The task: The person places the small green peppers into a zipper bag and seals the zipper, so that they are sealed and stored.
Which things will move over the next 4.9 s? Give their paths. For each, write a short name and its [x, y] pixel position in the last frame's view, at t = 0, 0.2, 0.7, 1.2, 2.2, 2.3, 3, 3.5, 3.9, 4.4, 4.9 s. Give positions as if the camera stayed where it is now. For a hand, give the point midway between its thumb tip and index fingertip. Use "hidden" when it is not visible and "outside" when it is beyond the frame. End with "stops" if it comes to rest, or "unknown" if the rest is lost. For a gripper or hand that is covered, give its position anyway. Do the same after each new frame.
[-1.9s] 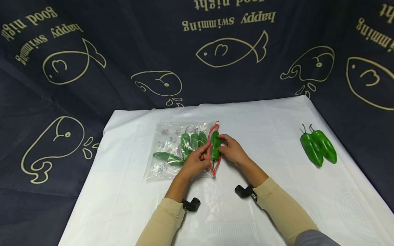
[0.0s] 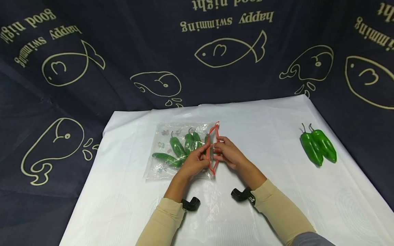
right hand: [216, 141] [215, 141] [217, 141] [230, 138] [269, 135] [273, 135] [300, 134] [310, 139] [312, 140] [306, 144] [307, 143]

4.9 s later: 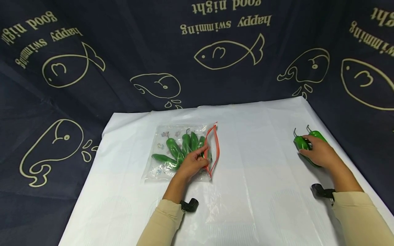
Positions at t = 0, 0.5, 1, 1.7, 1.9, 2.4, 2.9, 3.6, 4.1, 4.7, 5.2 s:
small green pepper: [305, 150] [303, 149] [296, 147] [281, 142] [274, 143] [256, 145] [240, 145] [221, 142] [216, 146] [215, 152] [214, 152]
right hand: [305, 144] [304, 139] [297, 137] [284, 134] [279, 134] [259, 135] [245, 136] [226, 132] [219, 138] [216, 143] [215, 145]

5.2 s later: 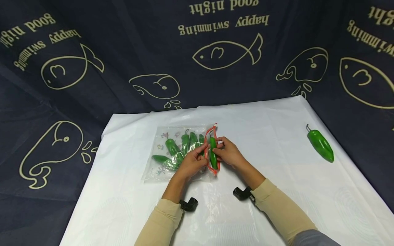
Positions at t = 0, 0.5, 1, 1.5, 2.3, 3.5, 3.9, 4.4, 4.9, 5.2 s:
small green pepper: [213, 152] [210, 151] [206, 149] stops
right hand: [214, 145] [213, 147] [214, 147] [219, 146] [234, 142] [272, 139] [286, 137] [297, 138] [310, 136] [316, 135]

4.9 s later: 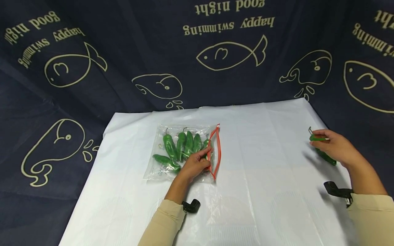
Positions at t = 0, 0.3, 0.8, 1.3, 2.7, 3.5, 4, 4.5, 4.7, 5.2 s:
small green pepper: [323, 149] [323, 148] [323, 148] [321, 149] [308, 142] [282, 143] [267, 143] [249, 146] [243, 146] [229, 146]
right hand: [313, 138] [319, 138] [323, 138] [322, 139] [309, 133] [283, 133] [268, 133] [251, 137] [245, 137] [232, 136]

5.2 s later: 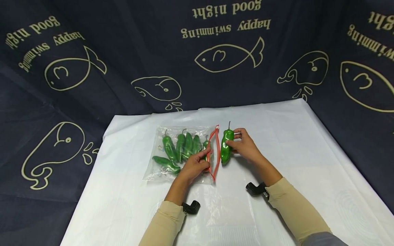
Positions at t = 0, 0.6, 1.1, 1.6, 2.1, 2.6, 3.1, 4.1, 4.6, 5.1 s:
small green pepper: [227, 146] [218, 153] [216, 154] [216, 156] [215, 157] [214, 156] [213, 156] [205, 152] [202, 151] [200, 151]
right hand: [231, 137] [221, 144] [219, 145] [219, 147] [221, 146] [218, 147] [217, 147] [213, 145] stops

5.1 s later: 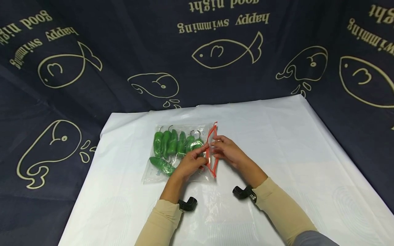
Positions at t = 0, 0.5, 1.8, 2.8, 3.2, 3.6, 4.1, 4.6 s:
small green pepper: [198, 148] [198, 148] [200, 150] [202, 152] [204, 156] stops
left hand: [209, 153] [206, 149] [208, 151] [210, 151] [207, 135] [211, 118] [212, 122] [214, 125]
right hand: [213, 141] [222, 134] [215, 127] stops

